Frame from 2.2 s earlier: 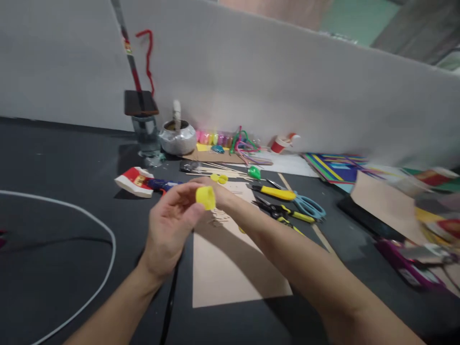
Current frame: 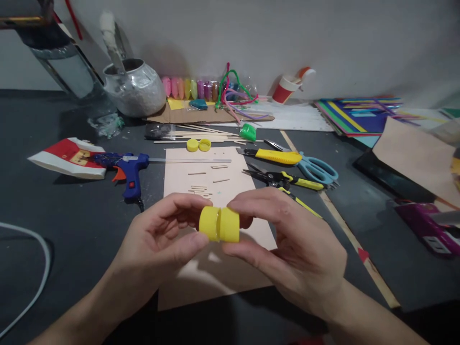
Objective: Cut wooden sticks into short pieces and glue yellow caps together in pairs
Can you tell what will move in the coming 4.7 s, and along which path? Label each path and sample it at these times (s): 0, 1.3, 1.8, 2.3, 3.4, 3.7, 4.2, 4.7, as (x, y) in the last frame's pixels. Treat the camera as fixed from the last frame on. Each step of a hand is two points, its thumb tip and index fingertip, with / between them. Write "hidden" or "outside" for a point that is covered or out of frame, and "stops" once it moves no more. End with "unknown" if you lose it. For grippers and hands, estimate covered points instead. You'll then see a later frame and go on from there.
left hand: (210, 229)/(210, 205) (217, 237)/(213, 207) (219, 233)/(212, 208) (218, 231)/(211, 207) (220, 229)/(212, 209) (219, 227)/(212, 208) (209, 230)/(212, 206) (215, 230)/(213, 206)

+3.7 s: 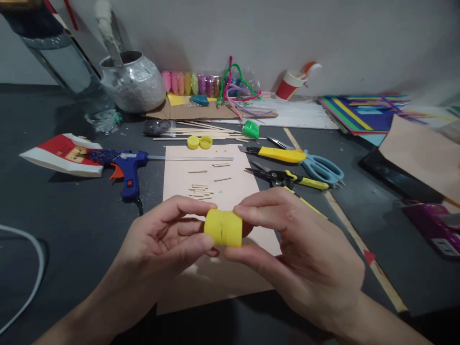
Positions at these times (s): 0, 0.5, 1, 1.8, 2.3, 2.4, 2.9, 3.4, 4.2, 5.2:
left hand: (222, 231)/(214, 210) (211, 233)/(214, 207) (218, 234)/(215, 207) (217, 237)/(215, 207) (219, 234)/(213, 206) (221, 233)/(212, 208) (222, 236)/(213, 210) (217, 236)/(212, 204) (221, 235)/(212, 212) (218, 230)/(207, 205)
right hand: (223, 253)/(232, 218) (225, 256)/(234, 223) (225, 253)/(234, 226) (224, 247)/(234, 224) (224, 248)/(234, 225) (225, 247)/(234, 224) (225, 250)/(232, 224) (226, 256)/(233, 222) (230, 252)/(229, 233) (223, 249)/(228, 210)

